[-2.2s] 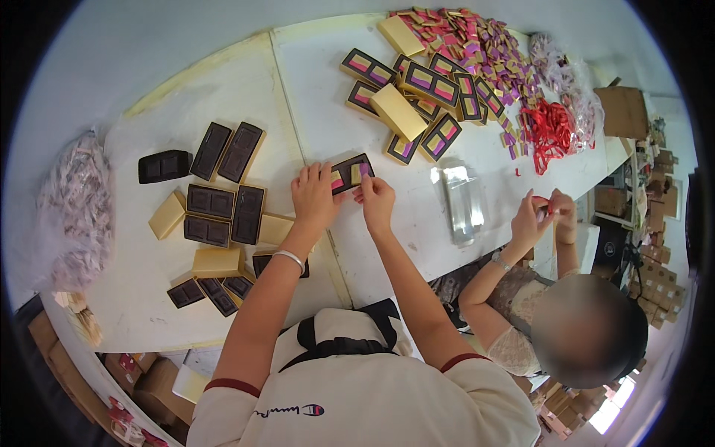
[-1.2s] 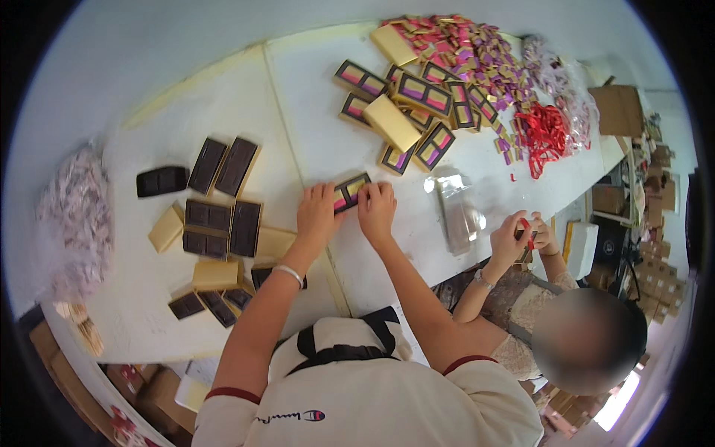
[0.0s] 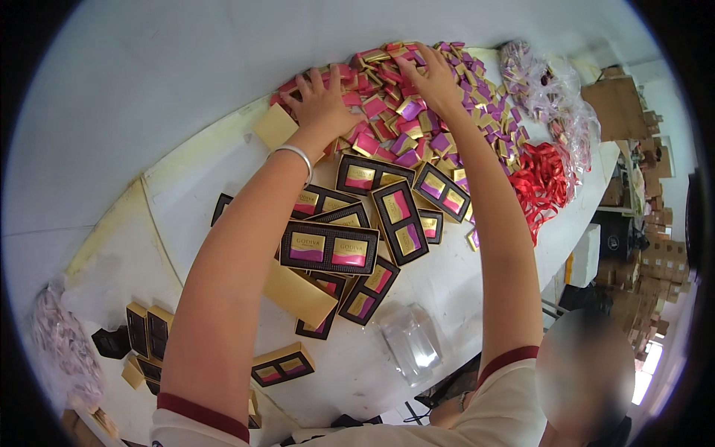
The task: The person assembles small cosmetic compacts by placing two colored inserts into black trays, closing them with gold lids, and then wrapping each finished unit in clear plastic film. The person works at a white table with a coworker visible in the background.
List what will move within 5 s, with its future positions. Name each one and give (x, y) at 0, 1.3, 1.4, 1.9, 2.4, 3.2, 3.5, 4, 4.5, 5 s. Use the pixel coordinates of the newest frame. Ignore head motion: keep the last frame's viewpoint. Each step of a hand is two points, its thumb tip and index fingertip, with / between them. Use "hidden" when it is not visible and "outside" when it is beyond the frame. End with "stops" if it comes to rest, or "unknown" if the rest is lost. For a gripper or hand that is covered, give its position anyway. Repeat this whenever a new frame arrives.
gold box with black tray: (224, 403) (224, 403) (224, 403) (224, 403) (224, 403) (224, 403) (224, 403) (228, 402) (243, 391) (270, 409)
gold box with black tray: (198, 376) (198, 376) (198, 376) (198, 376) (198, 376) (198, 376) (198, 376) (194, 388) (179, 391) (158, 404)
handful of pink and gold chocolates: (335, 95) (372, 89) (379, 87) (385, 81) (294, 83) (178, 332) (179, 340) (169, 358) stops
handful of purple and gold chocolates: (430, 76) (425, 85) (427, 83) (432, 84) (483, 99) (218, 328) (206, 338) (201, 359) stops
left hand: (367, 117)/(337, 65) (373, 115)/(392, 80) (377, 119)/(397, 82) (379, 106)/(393, 83) (292, 73)/(291, 65) (200, 340)/(192, 327) (202, 353)/(189, 327) (215, 412)/(203, 393) (199, 406)/(188, 392) (223, 412)/(220, 404)
right hand: (400, 64)/(420, 42) (414, 91)/(419, 70) (419, 92)/(419, 76) (424, 91)/(421, 77) (485, 84)/(480, 78) (219, 322)/(213, 310) (203, 332)/(197, 310) (250, 408)/(235, 392) (264, 386)/(251, 375) (283, 408)/(282, 395)

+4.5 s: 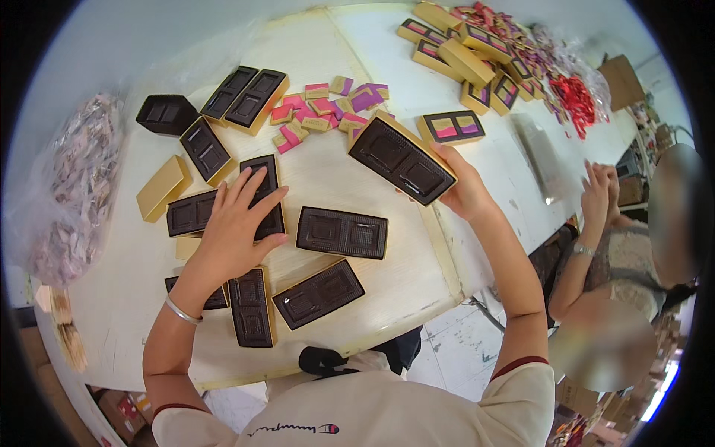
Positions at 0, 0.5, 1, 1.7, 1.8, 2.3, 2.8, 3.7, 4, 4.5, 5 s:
gold box with black tray: (402, 158) (426, 204) (341, 220) (336, 208) (335, 212) (330, 227) (332, 213) (337, 213) (333, 216) (336, 216) (338, 213)
gold box with black tray: (320, 294) (315, 289) (299, 307) stops
gold box with black tray: (342, 232) (339, 237) (245, 267) (239, 283) stops
gold box with black tray: (263, 197) (209, 204) stops
gold box with black tray: (251, 306) (251, 306) (241, 321) stops
pink and gold wrapped chocolate: hidden hidden hidden (326, 114) (322, 113) (310, 203) (312, 207) (315, 213) (311, 216) (318, 222) (324, 220)
purple and gold wrapped chocolate: (363, 144) (363, 144) (363, 144) (363, 144) (363, 144) (363, 144) (363, 144) (368, 149) (389, 152) (350, 211) (352, 211)
left hand: (281, 238)/(283, 191) (322, 252)/(338, 210) (231, 291)/(242, 252) (317, 239)/(303, 203) (312, 232)/(301, 183) (320, 227)/(329, 195) (309, 216)/(315, 194) (306, 237)/(313, 214) (314, 230)/(314, 182) (321, 243)/(327, 199) (325, 240)/(326, 213)
right hand: (437, 142)/(406, 154) (451, 189)/(431, 203) (356, 179)/(364, 169) (327, 126)/(324, 108) (319, 123)/(322, 99) (315, 206)/(323, 218) (337, 227)/(344, 191) (368, 160)/(367, 139) (396, 153)/(395, 129) (362, 217)/(357, 196) (355, 243)/(360, 216)

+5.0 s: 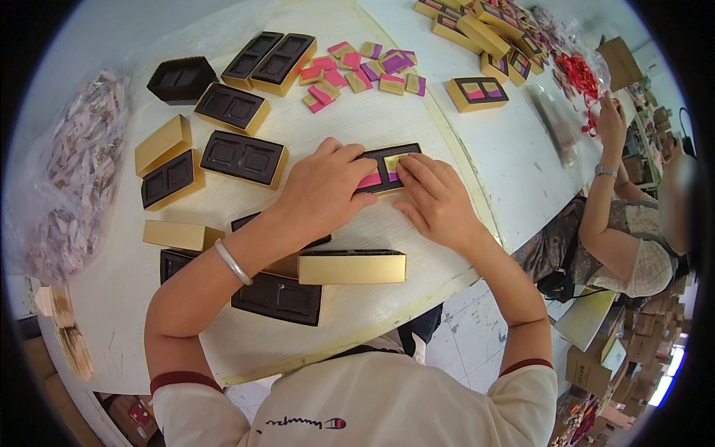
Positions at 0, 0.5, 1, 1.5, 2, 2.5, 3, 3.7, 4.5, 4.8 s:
gold box with black tray: (383, 169) (398, 157) (469, 133) (482, 127) stops
gold box with black tray: (352, 267) (352, 267) (368, 266) (410, 203) (401, 192) (392, 191) (380, 193) (396, 191) (392, 198) (392, 198)
pink and gold wrapped chocolate: (368, 177) (385, 161) (461, 127) (471, 120) stops
purple and gold wrapped chocolate: (395, 168) (412, 152) (486, 133) (497, 128) stops
pink and gold wrapped chocolate: hidden hidden hidden (328, 91) (330, 88) (391, 191) (374, 194) (373, 192) (382, 199) (380, 198)
purple and gold wrapped chocolate: (416, 85) (416, 85) (416, 85) (416, 85) (416, 85) (416, 85) (416, 85) (415, 83) (431, 189) (419, 206)
left hand: (368, 199)/(369, 170) (392, 189)/(389, 145) (337, 286)/(354, 252) (388, 236)/(391, 207) (343, 171)/(333, 135) (366, 209)/(383, 154) (369, 220)/(365, 191) (364, 222)/(359, 193) (408, 220)/(425, 171) (396, 207)/(401, 201)
right hand: (398, 203)/(404, 172) (418, 182)/(421, 156) (466, 178)/(477, 140) (439, 177)/(432, 161) (333, 100)/(327, 85) (405, 209)/(397, 195) (385, 196)/(380, 190) (413, 89)/(413, 75) (458, 177)/(413, 154) (432, 224)/(426, 187)

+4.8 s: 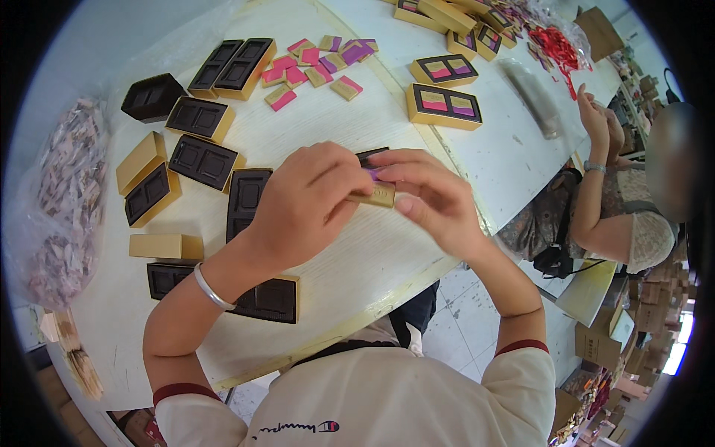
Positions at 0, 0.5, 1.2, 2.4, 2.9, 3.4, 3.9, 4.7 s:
gold box with black tray: (370, 162) (370, 162) (355, 178) (419, 127) (422, 119) stops
gold box with black tray: (248, 206) (248, 206) (248, 206) (282, 210) (323, 185) stops
pink and gold wrapped chocolate: (340, 187) (340, 187) (339, 186) (419, 118) (428, 115) stops
purple and gold wrapped chocolate: (374, 190) (392, 166) (369, 181) (446, 124) (455, 121) stops
pink and gold wrapped chocolate: (280, 97) (280, 97) (280, 97) (280, 97) (280, 97) (291, 96) (297, 179) (317, 193)
purple and gold wrapped chocolate: hidden hidden hidden hidden hidden hidden (353, 52) (366, 182)
left hand: (357, 195)/(358, 188) (362, 190)/(359, 162) (343, 211)/(346, 160) (281, 252)/(270, 190) (303, 209)/(305, 154) (288, 105)/(281, 97) (289, 200)/(293, 173) (307, 213)/(308, 192)
right hand: (394, 208)/(383, 170) (408, 187)/(405, 165) (388, 194)/(382, 181) (449, 143)/(453, 119) (315, 102)/(302, 85) (345, 99)/(350, 87) (364, 51)/(350, 46) (383, 186)/(373, 168)

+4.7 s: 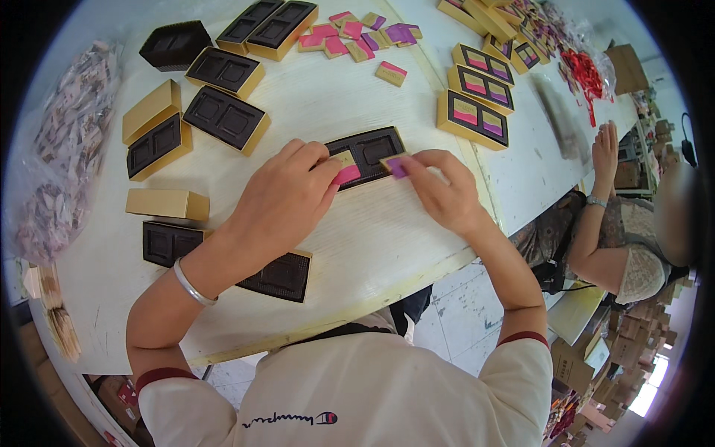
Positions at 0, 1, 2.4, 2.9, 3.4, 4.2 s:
gold box with black tray: (362, 158) (361, 143) (344, 153) (479, 121) (494, 121) (494, 121)
gold box with black tray: (226, 118) (226, 118) (226, 118) (242, 130) (336, 130) (336, 130)
pink and gold wrapped chocolate: (343, 169) (349, 154) (330, 152) (474, 117) stops
purple and gold wrapped chocolate: (397, 165) (377, 130) (373, 150) (500, 126) stops
pink and gold wrapped chocolate: hidden hidden hidden hidden (358, 48) (333, 61)
left hand: (329, 187)/(335, 166) (335, 174)/(339, 157) (338, 203)/(335, 150) (250, 166)/(253, 117) (373, 74)/(349, 50) (331, 82)/(338, 53)
right hand: (411, 173)/(407, 153) (384, 147)/(377, 129) (381, 178)/(375, 133) (499, 147)/(503, 117) (383, 90)/(392, 77) (439, 51)/(418, 43)

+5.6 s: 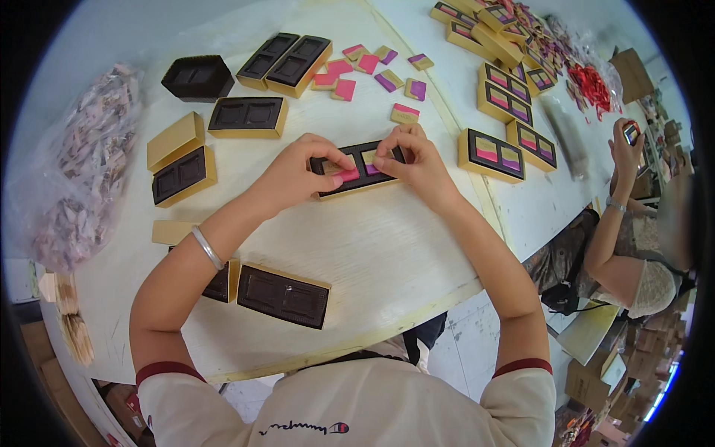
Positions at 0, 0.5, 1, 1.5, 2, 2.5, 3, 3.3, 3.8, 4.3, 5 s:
gold box with black tray: (357, 168) (379, 174) (496, 163) stops
gold box with black tray: (175, 232) (175, 232) (186, 243) (330, 195) (354, 196) (354, 196) (347, 185) (361, 203) (369, 201) (372, 218) (377, 206)
pink and gold wrapped chocolate: (341, 169) (361, 175) (489, 157) stops
purple and gold wrapped chocolate: (374, 161) (397, 171) (513, 166) stops
pink and gold wrapped chocolate: (404, 114) (404, 114) (404, 114) (404, 114) (405, 135) (406, 149) (348, 225) (373, 207) (355, 220) (353, 225) (358, 202)
purple and gold wrapped chocolate: (416, 89) (416, 89) (416, 89) (416, 89) (416, 89) (416, 106) (334, 115) (319, 212) (323, 206) (386, 216) (393, 211)
left hand: (338, 182)/(348, 169) (329, 164)/(323, 145) (192, 261)/(180, 212) (327, 181)/(316, 175) (353, 107)/(350, 82) (417, 116)/(418, 97) (323, 98)/(337, 92) (310, 189)/(322, 180) (314, 180)/(327, 168) (370, 204)/(361, 191) (345, 216)/(366, 191)
right hand: (376, 166)/(383, 157) (400, 197)/(401, 164) (507, 182)/(511, 153) (404, 108)/(404, 96) (409, 147)/(407, 130) (409, 162)/(408, 142) (368, 236)/(351, 211) (386, 226)/(363, 205) (371, 249)/(361, 200) (406, 218)/(399, 196) (399, 223)/(399, 205)

